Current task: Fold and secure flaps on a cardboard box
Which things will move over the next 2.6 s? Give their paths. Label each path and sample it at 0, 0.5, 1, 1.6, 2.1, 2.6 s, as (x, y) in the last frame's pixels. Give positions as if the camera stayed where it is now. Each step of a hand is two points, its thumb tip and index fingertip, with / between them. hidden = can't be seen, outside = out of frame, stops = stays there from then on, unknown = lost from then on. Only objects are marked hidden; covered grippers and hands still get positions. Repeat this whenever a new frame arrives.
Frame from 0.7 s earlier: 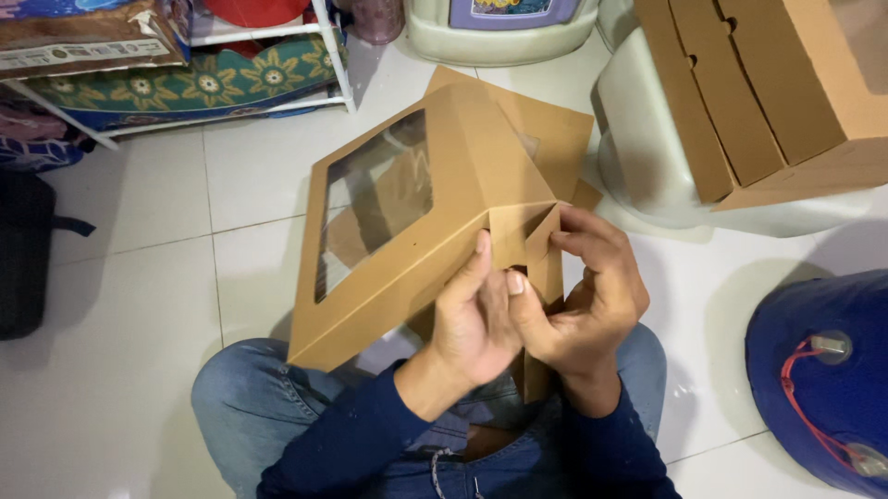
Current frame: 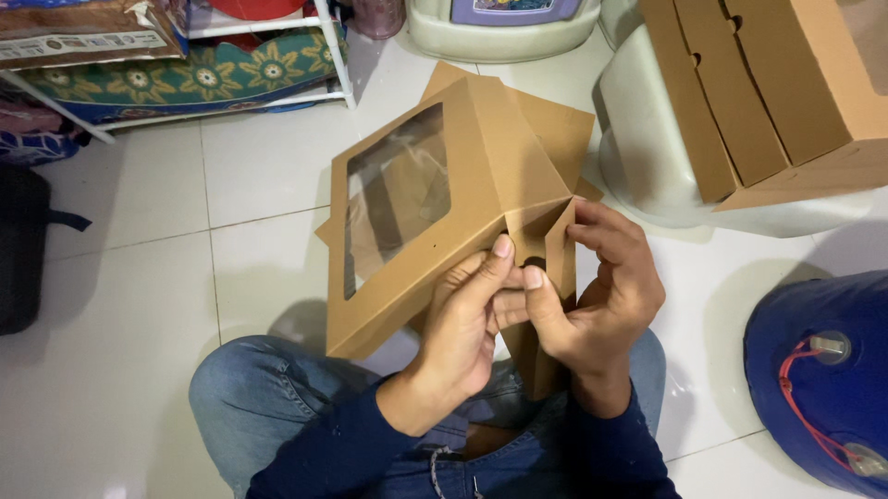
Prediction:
left hand: (503, 243)/(526, 272) (502, 255)/(500, 226) (525, 266)/(529, 239) (528, 274)/(522, 227) (535, 278)/(529, 237) (537, 285)/(522, 244)
right hand: (537, 264)/(575, 230) (535, 266)/(563, 241) (540, 257)/(558, 251) (555, 266)/(553, 258) (552, 266)/(552, 265) (551, 265)/(547, 271)

